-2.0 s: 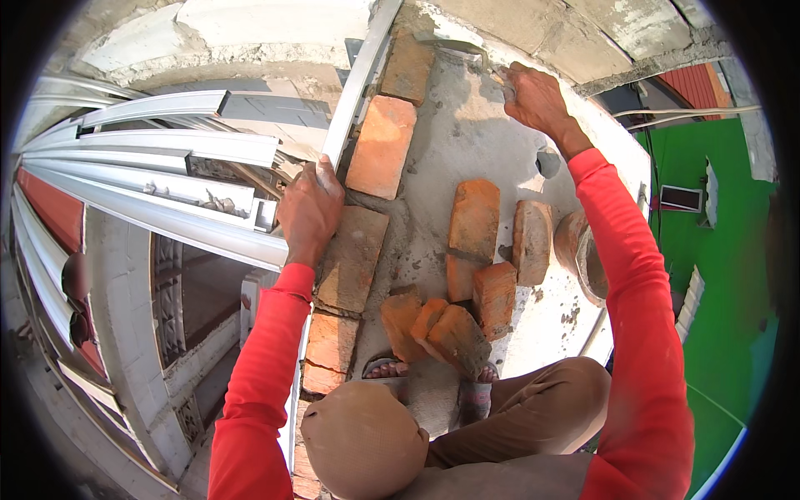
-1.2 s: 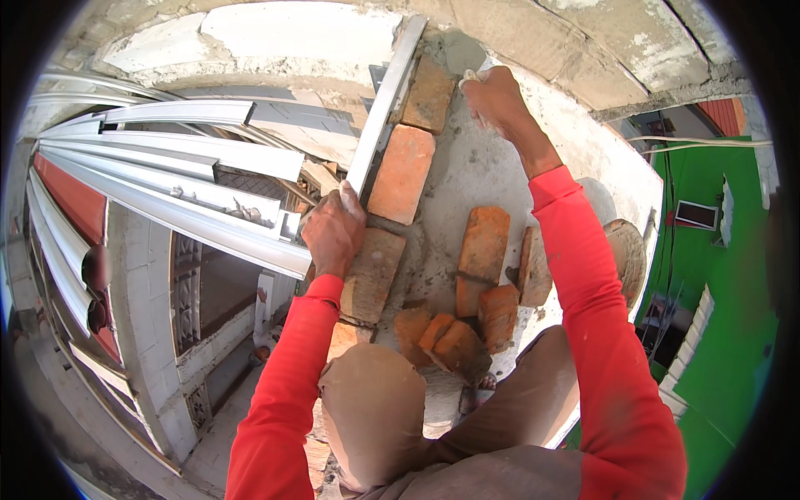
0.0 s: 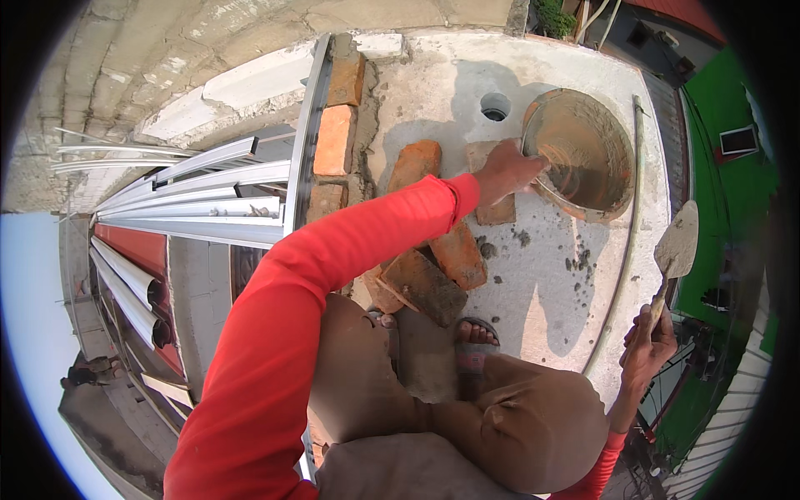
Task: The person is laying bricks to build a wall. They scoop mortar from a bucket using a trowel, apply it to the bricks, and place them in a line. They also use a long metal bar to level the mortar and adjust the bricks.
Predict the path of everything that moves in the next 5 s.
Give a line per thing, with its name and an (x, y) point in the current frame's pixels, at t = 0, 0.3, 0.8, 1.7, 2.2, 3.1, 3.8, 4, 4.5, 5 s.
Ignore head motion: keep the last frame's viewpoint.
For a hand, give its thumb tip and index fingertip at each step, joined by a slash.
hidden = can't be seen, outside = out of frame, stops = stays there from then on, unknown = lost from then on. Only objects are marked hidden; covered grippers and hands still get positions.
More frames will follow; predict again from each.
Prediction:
metal trowel with wooden handle: (672, 256) (740, 188) (362, 129) (315, 205) (357, 125) (423, 97) (529, 164) (537, 206) (532, 232) (532, 232)
empty mortar-stained bucket: (578, 154) (537, 129) (182, 283) (277, 375) (299, 386) (299, 392) (305, 331) hidden hidden hidden
long pale pole with hook: (631, 237) (631, 237) (631, 237) (631, 237) (631, 237) (631, 237) (631, 237) (631, 237) (636, 226) (484, 128)
left hand: (550, 163)/(540, 163) (479, 108)/(480, 117) (159, 321)/(167, 315) (275, 392)/(280, 390) (298, 403)/(300, 400) (305, 404)/(299, 405) (260, 371)/(273, 376) (249, 339)/(250, 329) (278, 290)/(278, 278) (259, 275)/(270, 277)
right hand: (648, 305)/(642, 311) (699, 233)/(693, 217) (412, 164)/(412, 145) (354, 201)/(352, 193) (405, 136)/(404, 108) (480, 121)/(496, 99) (561, 193)/(578, 206) (552, 234)/(558, 247) (606, 341)/(616, 351) (606, 339)/(617, 323)

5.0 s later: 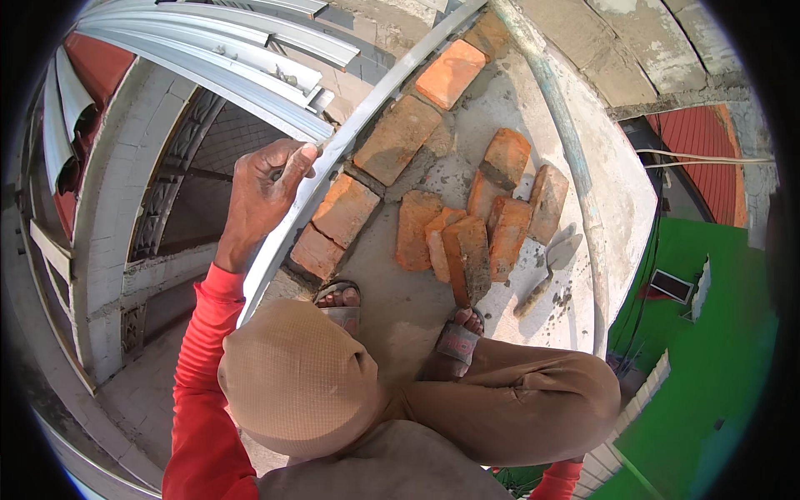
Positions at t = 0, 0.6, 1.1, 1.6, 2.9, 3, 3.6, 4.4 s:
long pale pole with hook: (579, 169) (273, 137) (253, 182) (265, 153) (308, 197) (308, 197) (295, 201) (281, 206)
orange bucket full of mortar: hidden hidden hidden hidden hidden hidden (245, 230) (254, 211)
left hand: (313, 151)/(312, 160) (270, 165)/(268, 160) (289, 180)/(280, 175) (184, 301)/(187, 295) (216, 371)/(224, 378) (216, 371)/(224, 378) (216, 369)/(223, 375) (214, 368)/(221, 372)
right hand: (599, 364)/(603, 357) (414, 45)/outside (257, 111)/(240, 79) (274, 131)/(270, 121) (334, 185)/(339, 180) (334, 185)/(339, 180) (322, 188)/(329, 183) (312, 203)/(316, 199)

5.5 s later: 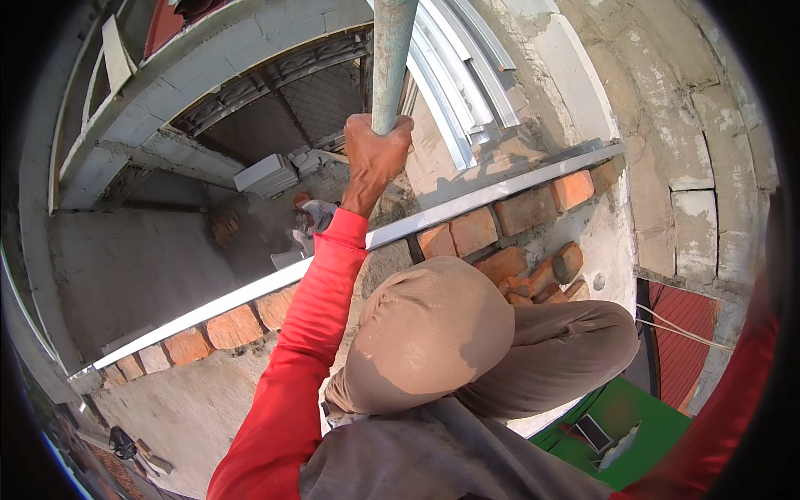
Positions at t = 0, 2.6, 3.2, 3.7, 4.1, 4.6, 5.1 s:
long pale pole with hook: (391, 62) (690, 375) (675, 348) (669, 212) outside (504, 66) (441, 144)
left hand: (404, 121)/(398, 139) (677, 161)/(665, 155) (636, 125)/(640, 121) unknown
right hand: (593, 11)/outside (742, 380)/(734, 381) (723, 338)/(725, 352) (705, 103)/(695, 113) (407, 50)/(419, 46) (621, 82)/(641, 30) (567, 155)/(576, 144)

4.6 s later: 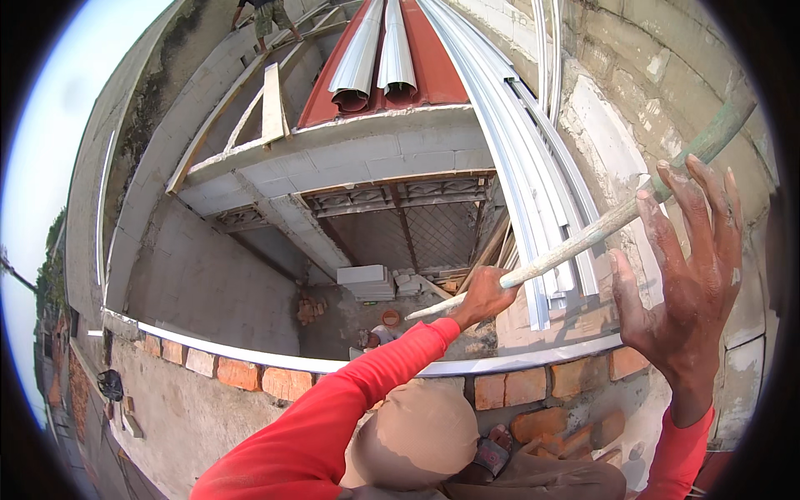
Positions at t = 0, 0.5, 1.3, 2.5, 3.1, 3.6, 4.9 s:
long pale pole with hook: (581, 240) (518, 304) (465, 312) (440, 323) (512, 251) (446, 176) hidden
orange bucket full of mortar: (421, 338) (421, 338) (421, 338) (407, 321) (425, 348) (437, 351) (626, 416)
left hand: (520, 278)/(510, 284) (465, 309)/(460, 288) (320, 332)/(314, 344) (316, 330)/(315, 343) (493, 312)/(481, 320) (486, 243)/(475, 263) (748, 379)/(750, 371)
right hand: (639, 261)/(654, 211) (618, 324)/(628, 314) (506, 316)/(506, 311) (478, 331)/(477, 330) (559, 212)/(534, 162) (441, 337)/(454, 334) unknown

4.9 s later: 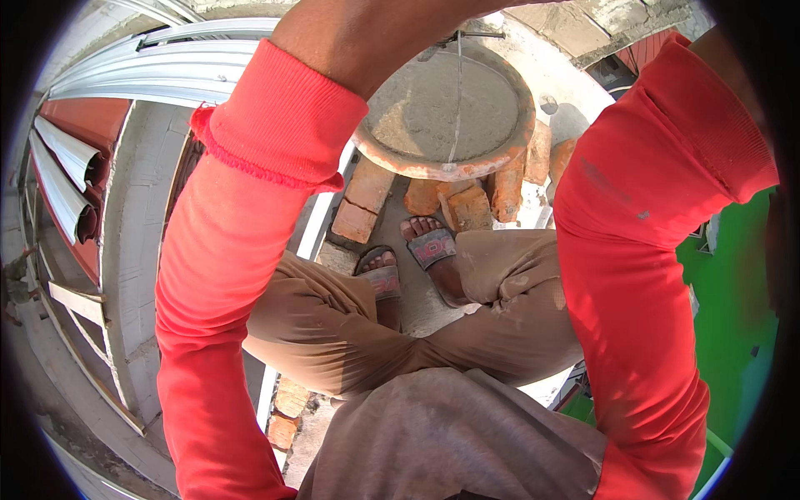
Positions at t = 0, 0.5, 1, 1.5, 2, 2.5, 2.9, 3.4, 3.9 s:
long pale pole with hook: hidden hidden (710, 300) (705, 297) (709, 279) (655, 273) (662, 267) (613, 265) (599, 242)
orange bucket full of mortar: (444, 110) (552, 222) (597, 288) (601, 278) stops
left hand: outside outside outside (532, 17)/(524, 23) (350, 8)/(342, 20) (385, 31)/(370, 48) (620, 128)/(610, 95) (699, 200)/(725, 151) unknown

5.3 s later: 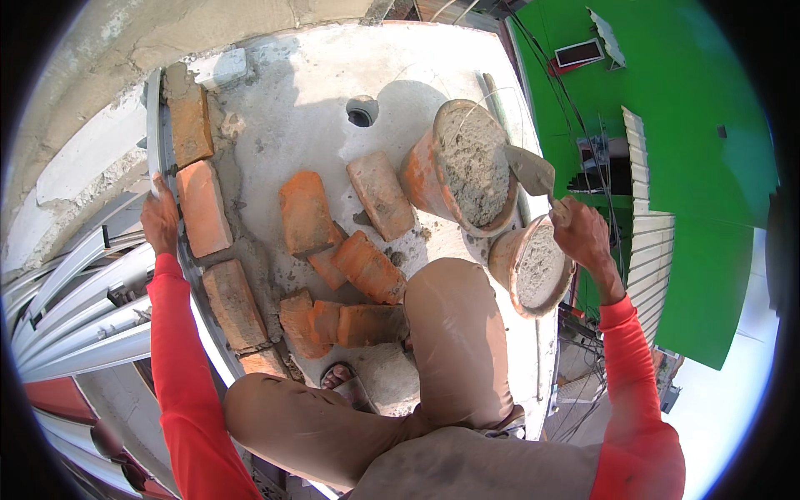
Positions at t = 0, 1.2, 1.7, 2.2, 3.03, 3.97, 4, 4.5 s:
metal trowel with wooden handle: (536, 179) (454, 109) (323, 17) (526, 152) (548, 161) (543, 186) (530, 194) (478, 183)
left hand: (160, 172)/(157, 194) (170, 169)/(173, 207) (162, 177)/(165, 220) (163, 175)/(161, 212) (171, 175)/(167, 207) (165, 190)/(157, 218) (165, 191)/(155, 213) (158, 203)/(147, 181)
right hand: (550, 210)/(555, 205) (496, 134)/(510, 152) (354, 32)/(359, 24) (544, 184)/(553, 181) (568, 184)/(590, 202) (572, 212)/(584, 207) (554, 215)/(565, 209) (484, 206)/(492, 210)

